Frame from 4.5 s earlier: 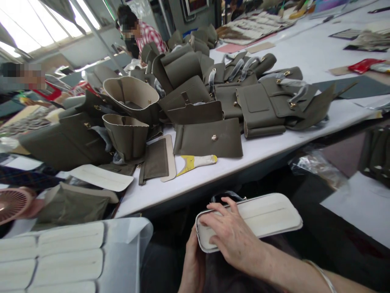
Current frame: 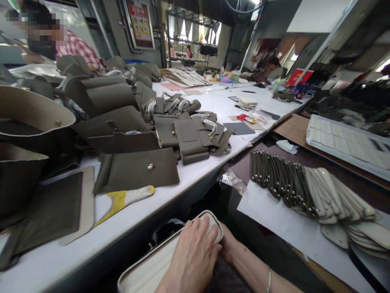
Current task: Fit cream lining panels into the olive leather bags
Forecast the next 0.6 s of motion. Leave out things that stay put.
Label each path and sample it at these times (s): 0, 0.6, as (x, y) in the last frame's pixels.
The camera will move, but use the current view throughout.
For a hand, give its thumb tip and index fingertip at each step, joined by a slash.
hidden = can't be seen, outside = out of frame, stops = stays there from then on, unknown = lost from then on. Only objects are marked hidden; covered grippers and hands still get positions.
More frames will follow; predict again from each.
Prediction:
olive leather bag: (168, 238) (161, 246)
left hand: (218, 244)/(218, 235) (207, 239)/(208, 234)
right hand: (209, 212)/(201, 221) (211, 226)/(206, 213)

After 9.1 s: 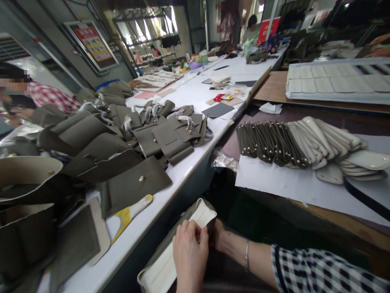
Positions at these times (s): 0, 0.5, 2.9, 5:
olive leather bag: (174, 238) (166, 253) (185, 270) hidden
cream lining panel: (174, 252) (169, 267) (172, 255) hidden
left hand: (201, 228)/(201, 237) (198, 234)/(200, 243) (160, 269)/(155, 243) (216, 200)/(219, 207)
right hand: (203, 210)/(200, 220) (220, 250)/(204, 237) (211, 249)/(208, 228) unknown

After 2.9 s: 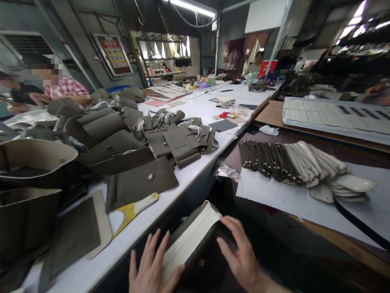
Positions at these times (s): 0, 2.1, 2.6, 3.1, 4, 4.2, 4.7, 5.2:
olive leather bag: (198, 256) hidden (188, 217) (189, 220) (193, 215) (192, 215) (189, 215) (189, 216)
cream lining panel: (186, 243) hidden (192, 221) (192, 222) (197, 217) (196, 217) (194, 217) (193, 219)
yellow scraper tool: (135, 208) hidden hidden (227, 217) (229, 224) (228, 226) (221, 223) (220, 224)
left hand: (171, 258)/(167, 233) (227, 196)/(227, 207) (219, 191)/(221, 209) (210, 213)/(222, 209) (213, 205)/(221, 196) (212, 204)/(220, 194) (207, 204)/(218, 192) (207, 206)/(220, 191)

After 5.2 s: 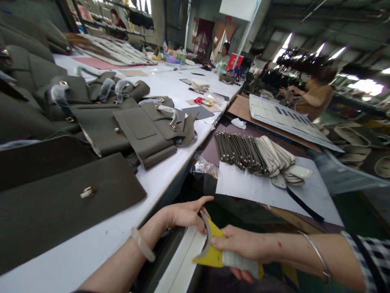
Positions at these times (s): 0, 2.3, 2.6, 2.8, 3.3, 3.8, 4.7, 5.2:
olive leather bag: (175, 259) (209, 284) (209, 292) outside (202, 271) (205, 262) (208, 266) (209, 275)
cream lining panel: (183, 262) (197, 274) (193, 281) (189, 289) (188, 271) (193, 261) (198, 261) (199, 268)
yellow scraper tool: (219, 252) hidden (187, 215) (198, 205) (207, 204) (203, 202) (208, 205) (209, 210)
left hand: (207, 238)/(212, 200) (201, 228)/(200, 219) (203, 229)/(205, 228) (199, 231)/(200, 237) (193, 225)/(175, 212) (193, 223)/(183, 204) (197, 223)/(194, 208) (197, 226)/(196, 210)

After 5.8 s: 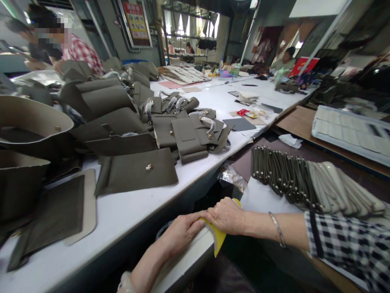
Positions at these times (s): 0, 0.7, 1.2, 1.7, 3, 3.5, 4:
olive leather bag: (195, 269) (188, 266) (191, 257) (187, 275) (170, 288) (161, 290) outside
cream lining panel: (187, 259) (179, 251) (184, 245) (179, 259) (170, 260) (161, 266) (149, 273)
yellow scraper tool: (221, 227) (212, 205) (212, 206) (211, 208) (121, 265) (99, 279) (97, 280)
left hand: (205, 219)/(214, 214) (199, 216)/(203, 220) (202, 211)/(205, 220) (200, 220)/(201, 228) (130, 257)/(140, 249) unknown
right hand: (203, 214)/(211, 218) (202, 212)/(200, 208) (203, 210)/(199, 208) (200, 212)/(199, 217) (96, 276)/(121, 259) outside/(97, 278) outside/(96, 281)

